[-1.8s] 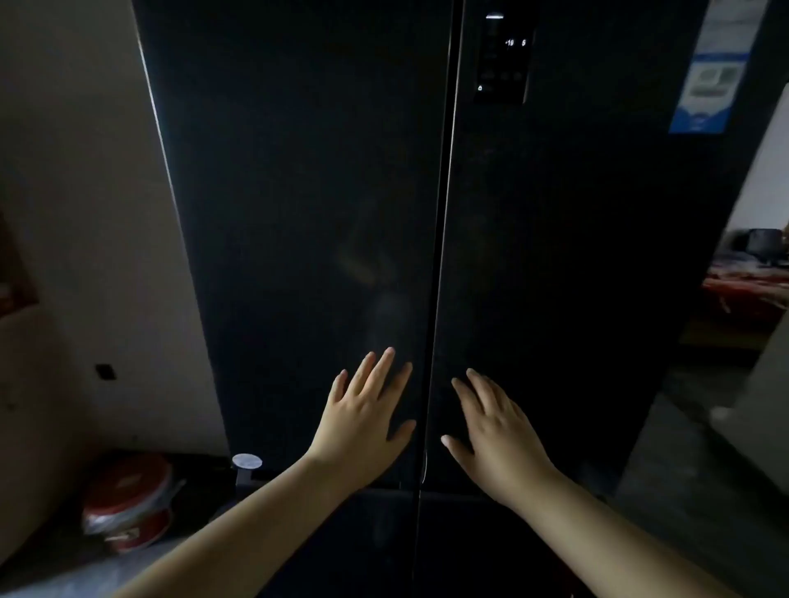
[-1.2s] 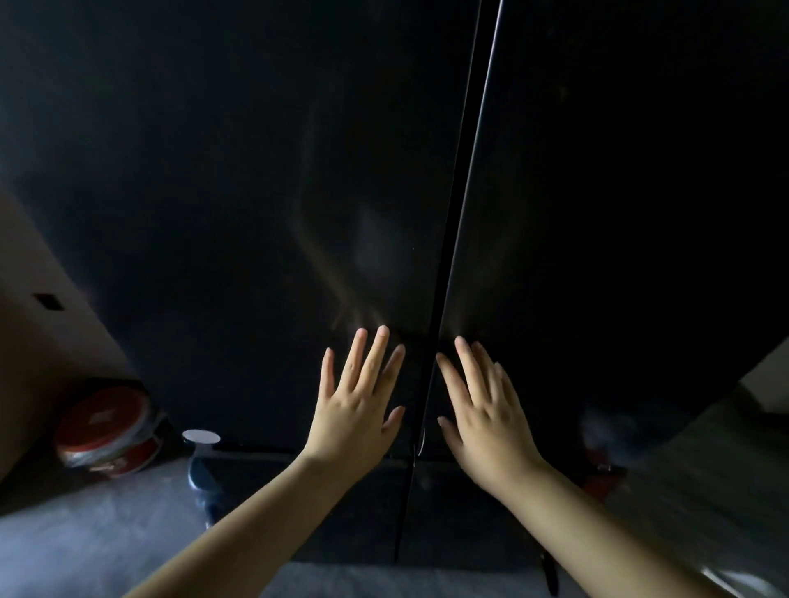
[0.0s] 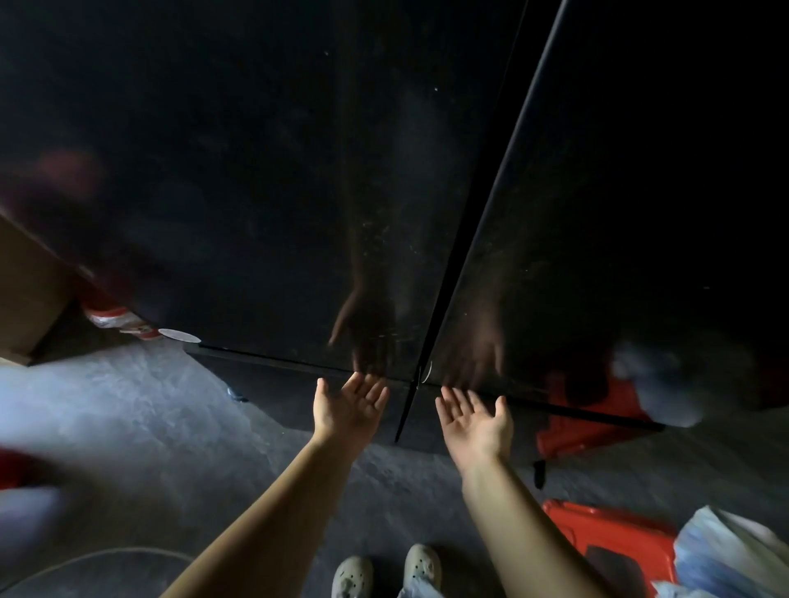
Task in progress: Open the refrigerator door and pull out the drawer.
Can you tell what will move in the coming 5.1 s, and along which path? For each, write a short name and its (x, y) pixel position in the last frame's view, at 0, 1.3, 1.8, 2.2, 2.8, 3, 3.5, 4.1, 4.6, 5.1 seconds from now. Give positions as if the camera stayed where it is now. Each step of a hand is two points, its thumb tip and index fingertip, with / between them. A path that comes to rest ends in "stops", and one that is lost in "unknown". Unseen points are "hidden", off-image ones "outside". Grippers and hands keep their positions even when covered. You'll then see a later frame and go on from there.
left black refrigerator door: (259, 185) (271, 191) (269, 197) (271, 220) (220, 250) (204, 265) (214, 276) (240, 199) (149, 250) outside
right black refrigerator door: (629, 222) (679, 260) (697, 298) (686, 365) outside outside hidden hidden hidden hidden
left hand: (326, 377)/(365, 378) (326, 369)/(364, 379) (316, 385)/(362, 397) (304, 413)/(350, 421) (257, 495)/(313, 483) (242, 530)/(305, 514) (200, 583)/(267, 563) outside outside outside
right hand: (494, 393)/(461, 391) (504, 424)/(469, 423) (508, 433)/(471, 423) (516, 464)/(480, 446) (534, 553)/(504, 537) (526, 574)/(487, 550) outside/(462, 586) (312, 546)/(330, 478) outside outside

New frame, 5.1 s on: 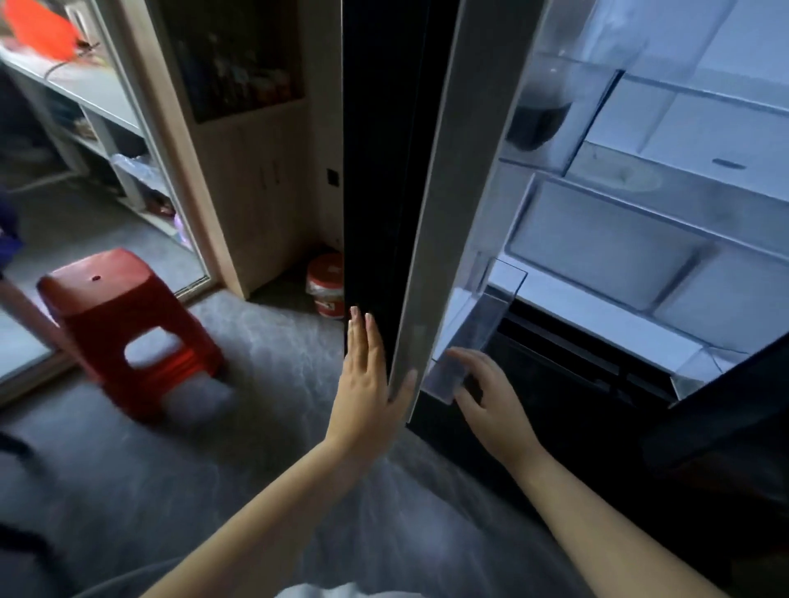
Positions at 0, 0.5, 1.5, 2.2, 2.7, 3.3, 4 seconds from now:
left black refrigerator door: (438, 197) (425, 188) (411, 167) (378, 176) stops
right black refrigerator door: (734, 413) (734, 413) (734, 413) (734, 413) (734, 413) outside outside
left hand: (416, 369)/(369, 313) (415, 384)/(408, 331) (334, 340)/(344, 285) (480, 368)/(483, 316) (624, 398)/(640, 349) (684, 423)/(739, 397) (728, 477)/outside
right hand: (451, 386)/(446, 352) (440, 366)/(424, 324) (393, 320)/(378, 274) (562, 357)/(578, 314) (672, 410)/(690, 366) (734, 485)/(729, 472) (733, 539)/outside

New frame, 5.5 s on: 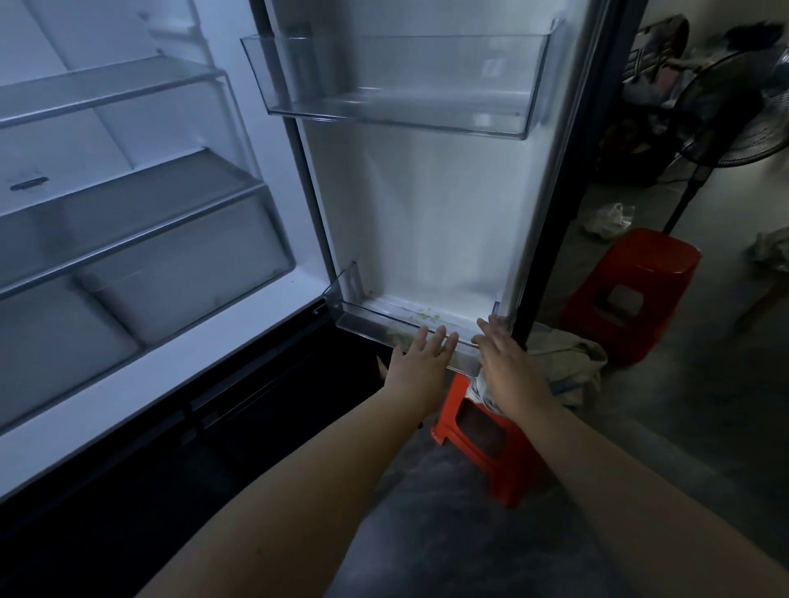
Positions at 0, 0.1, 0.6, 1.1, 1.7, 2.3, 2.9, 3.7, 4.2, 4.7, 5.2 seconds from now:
right black refrigerator door: (425, 185) (424, 184) (435, 170) (440, 163) (314, 254) stops
left clear-front fridge drawer: (52, 351) (52, 351) (52, 351) (52, 351) (52, 351) (52, 351) (52, 351) (7, 389) outside outside outside
right clear-front fridge drawer: (187, 274) (187, 274) (187, 274) (187, 274) (187, 274) (187, 274) (187, 274) (231, 263) (232, 264) (240, 270) (246, 279)
left hand: (437, 372)/(453, 326) (443, 368)/(458, 321) (464, 346)/(481, 299) (477, 340)/(490, 288) (416, 352)/(422, 300) (129, 337)/(100, 288) (66, 330)/(30, 289) (1, 332)/(63, 313) (9, 328)/(53, 310) (11, 352)/(59, 332) (13, 374)/(64, 355)
right hand: (489, 368)/(474, 344) (499, 365)/(480, 339) (520, 337)/(501, 312) (526, 310)/(504, 286) (480, 306)/(476, 271) (202, 290)/(185, 257) (127, 299)/(89, 262) (141, 256)/(128, 260) (143, 267)/(129, 265) (154, 280)/(138, 280) (159, 297)/(144, 297)

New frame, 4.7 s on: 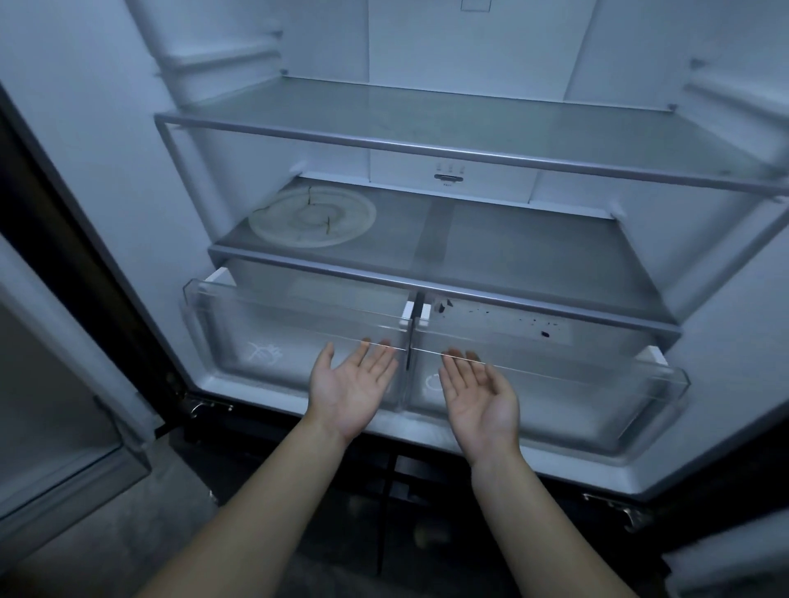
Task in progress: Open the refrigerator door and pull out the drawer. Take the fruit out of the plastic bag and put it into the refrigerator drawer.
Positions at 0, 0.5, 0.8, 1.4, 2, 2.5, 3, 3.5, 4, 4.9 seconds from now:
left clear-front fridge drawer: (300, 335) (290, 348) (283, 358) (270, 373) (272, 380) (272, 380) (272, 380) (272, 380) (272, 380) hidden
right clear-front fridge drawer: (545, 382) (545, 406) (539, 428) (543, 438) (552, 438) (552, 438) (552, 438) (552, 438) hidden hidden
left hand: (337, 341)/(374, 341) (323, 368)/(361, 370) (314, 390)/(352, 387) (312, 410)/(347, 406) (312, 408)/(348, 407) (294, 409)/(315, 394) (288, 410)/(320, 393) (262, 462)/(267, 429) outside unknown
right hand: (474, 362)/(462, 351) (466, 395)/(455, 382) (456, 424)/(446, 407) (454, 443)/(450, 424) (460, 452)/(454, 429) (497, 465)/(493, 445) (497, 468)/(483, 440) (346, 461)/(341, 436) outside unknown

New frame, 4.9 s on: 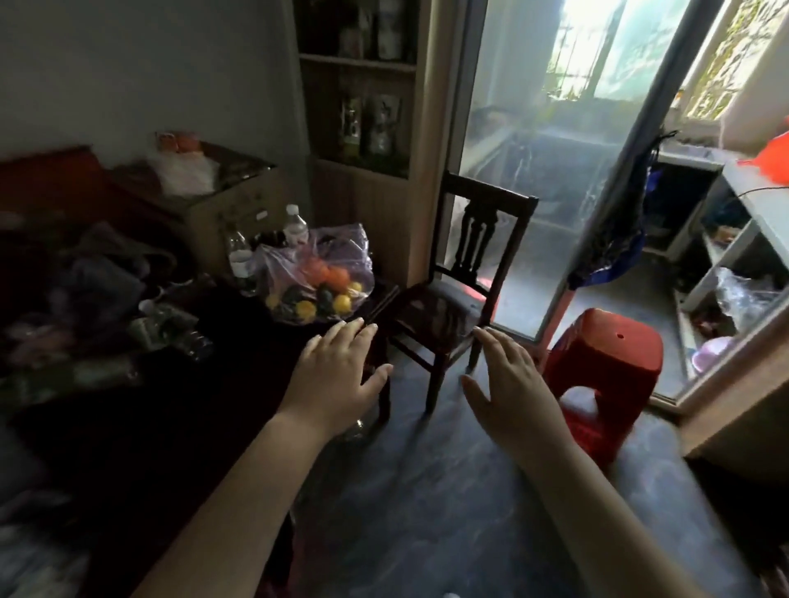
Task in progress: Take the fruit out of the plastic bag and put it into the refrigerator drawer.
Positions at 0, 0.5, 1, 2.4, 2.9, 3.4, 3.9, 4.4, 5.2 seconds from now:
left hand: (389, 362)/(373, 318) (397, 298)/(373, 272) (344, 279)/(323, 257) (305, 289)/(296, 265) (308, 306)/(303, 286) (311, 322)/(301, 307) (310, 286)/(307, 281) (318, 322)/(316, 317) (294, 293)/(287, 281)
right hand: (462, 374)/(478, 324) (457, 293)/(456, 259) (384, 279)/(378, 253) (322, 250)/(317, 222) (349, 293)/(333, 276) (364, 319)/(340, 301) (316, 270)/(302, 264) (348, 309)/(331, 306) (331, 294)/(315, 287)

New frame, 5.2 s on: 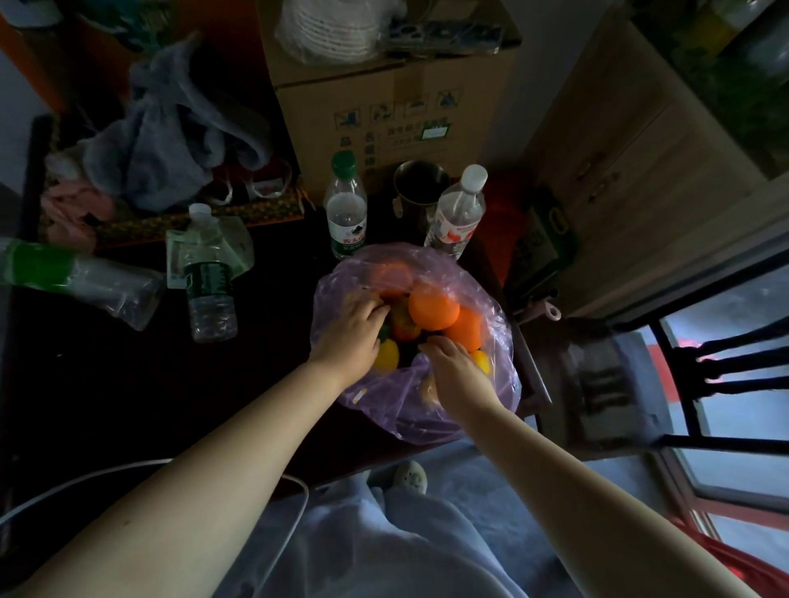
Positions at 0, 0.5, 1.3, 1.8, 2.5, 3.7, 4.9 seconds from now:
green lime: (382, 329) (387, 352) (394, 385) (392, 396) (393, 399) outside hidden
yellow lemon: (430, 390) (430, 390) (445, 395) (445, 403) (450, 407) outside hidden
left hand: (379, 334)/(386, 302) (386, 362)/(390, 327) (393, 394)/(399, 353) (396, 404)/(389, 364) (399, 405)/(391, 362) outside unknown
right hand: (433, 372)/(420, 338) (444, 384)/(426, 364) (436, 399)/(443, 368) (436, 421)/(443, 379) (440, 420)/(441, 374) outside unknown

